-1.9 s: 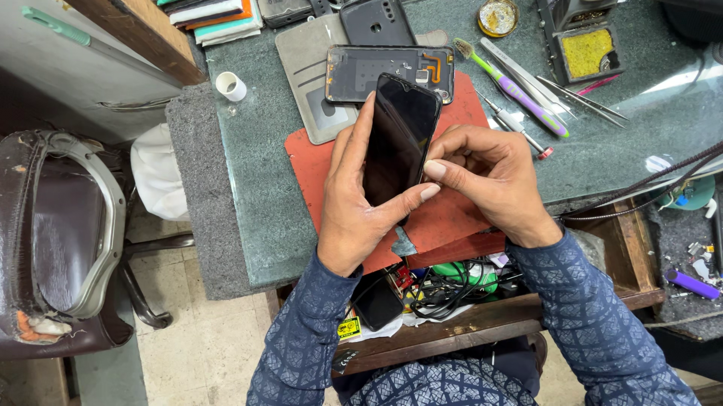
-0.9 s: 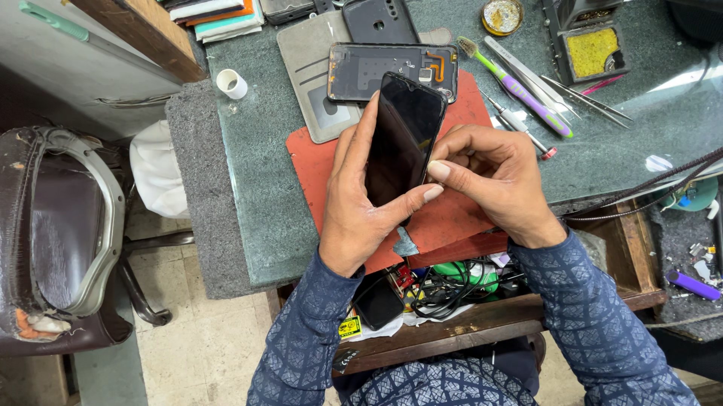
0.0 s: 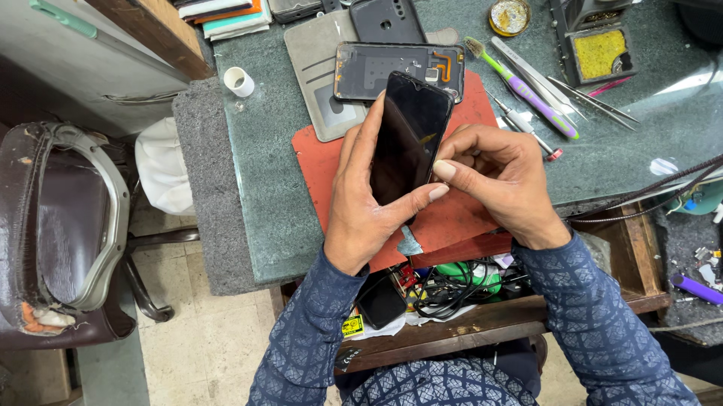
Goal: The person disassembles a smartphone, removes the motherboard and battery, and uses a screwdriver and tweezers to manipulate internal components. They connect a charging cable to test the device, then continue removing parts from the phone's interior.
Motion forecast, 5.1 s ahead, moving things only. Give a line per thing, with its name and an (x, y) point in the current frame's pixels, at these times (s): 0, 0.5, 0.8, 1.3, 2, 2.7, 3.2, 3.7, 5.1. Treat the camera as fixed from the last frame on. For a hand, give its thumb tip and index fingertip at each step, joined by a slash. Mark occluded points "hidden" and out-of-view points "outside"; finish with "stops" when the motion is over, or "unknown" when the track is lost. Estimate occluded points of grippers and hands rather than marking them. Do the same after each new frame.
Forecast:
black smartphone with back cover removed: (409, 139) (408, 138) (409, 139) (407, 139) (407, 138) (407, 139) (407, 138) (407, 139) (390, 157)
left hand: (444, 192)/(379, 94) (444, 192)/(379, 95) (444, 192)/(379, 95) (443, 193)/(378, 95) (443, 192)/(377, 93) (444, 192)/(376, 92) (445, 192)/(376, 97) (444, 193)/(375, 95) (388, 172)/(410, 126)
right hand: (441, 168)/(442, 165) (441, 168)/(441, 166) (442, 168)/(442, 166) (442, 168)/(442, 165) (441, 167)/(442, 165) (441, 168)/(442, 165) (441, 167)/(441, 164) (440, 167)/(441, 165) (437, 167)/(440, 150)

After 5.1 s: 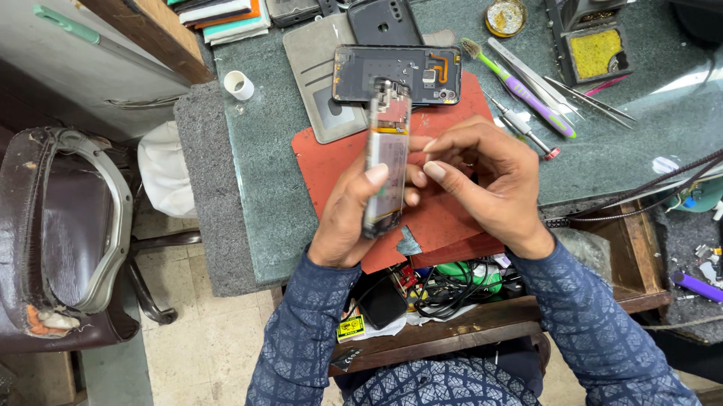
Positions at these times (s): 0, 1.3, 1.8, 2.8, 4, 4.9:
black smartphone with back cover removed: (387, 158) (398, 165) (408, 170) stops
left hand: (386, 173)/(407, 128) (404, 200)/(425, 162) (414, 204)/(434, 161) (414, 206)/(433, 165) (426, 185)/(423, 130) (394, 169)/(408, 147)
right hand: (433, 167)/(437, 151) (421, 162)/(419, 134) (426, 167)/(434, 140) (423, 171)/(415, 142) (421, 152)/(433, 128) (421, 179)/(412, 164)

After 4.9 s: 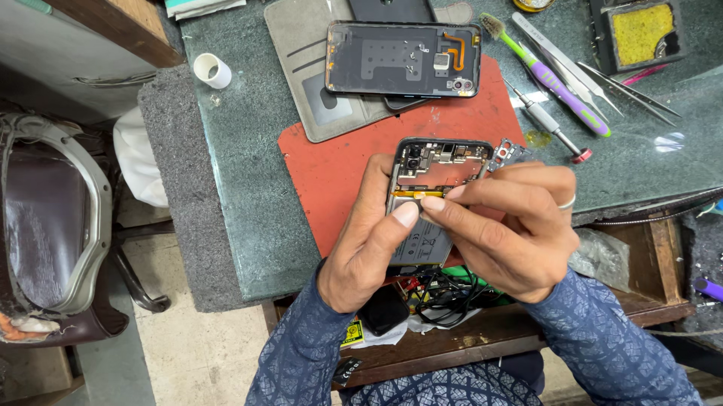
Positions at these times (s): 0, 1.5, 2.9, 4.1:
left hand: (408, 209)/(425, 175) (402, 194)/(416, 181) (407, 191)/(401, 165) (430, 202)/(406, 168)
right hand: (439, 211)/(432, 203) (418, 249)/(429, 219) (445, 194)/(466, 126) (446, 198)/(457, 140)

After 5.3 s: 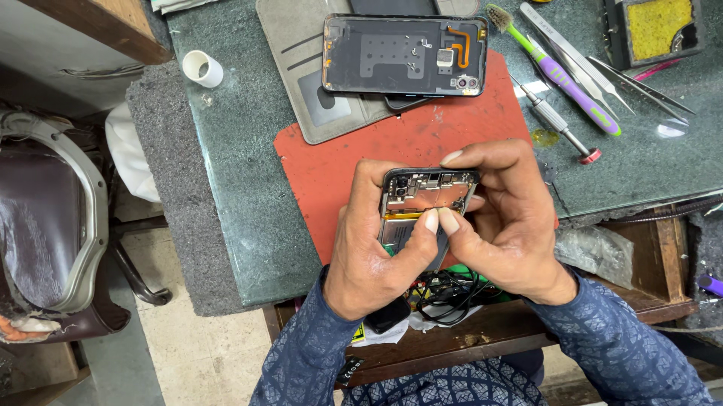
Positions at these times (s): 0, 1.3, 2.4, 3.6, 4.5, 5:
black smartphone with back cover removed: (421, 220) (422, 215) (375, 220) (352, 175) (377, 186) (383, 178)
left hand: (434, 215)/(411, 180) (427, 249)/(415, 170) (384, 265)/(356, 168) (369, 220)/(321, 119) (406, 234)/(339, 134) (416, 230)/(356, 131)
right hand: (447, 216)/(462, 162) (506, 307)/(507, 268) outside/(504, 392) (465, 299)/(466, 291) unknown

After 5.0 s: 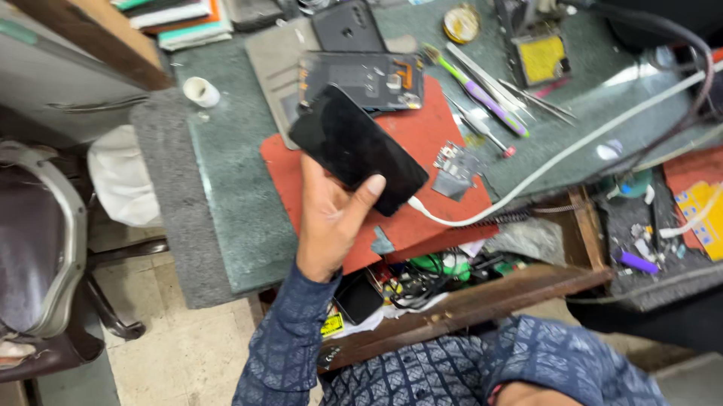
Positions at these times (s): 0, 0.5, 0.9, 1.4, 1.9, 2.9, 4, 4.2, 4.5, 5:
white charging cable: (571, 150) (552, 156) (561, 146) (554, 130) (560, 129) (564, 131) (561, 134) (560, 140) stops

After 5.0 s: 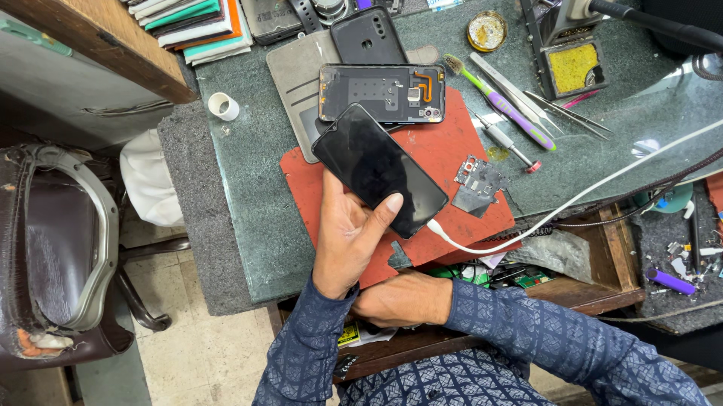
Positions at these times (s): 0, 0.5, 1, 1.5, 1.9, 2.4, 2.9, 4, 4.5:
right hand: (364, 312)/(360, 307) (364, 314)/(359, 307) (366, 317)/(363, 310) (362, 311)/(356, 305) (358, 305)/(356, 291) (363, 265)/(361, 279) (362, 293)/(363, 291) (359, 312)/(350, 305) (352, 318)/(344, 305)

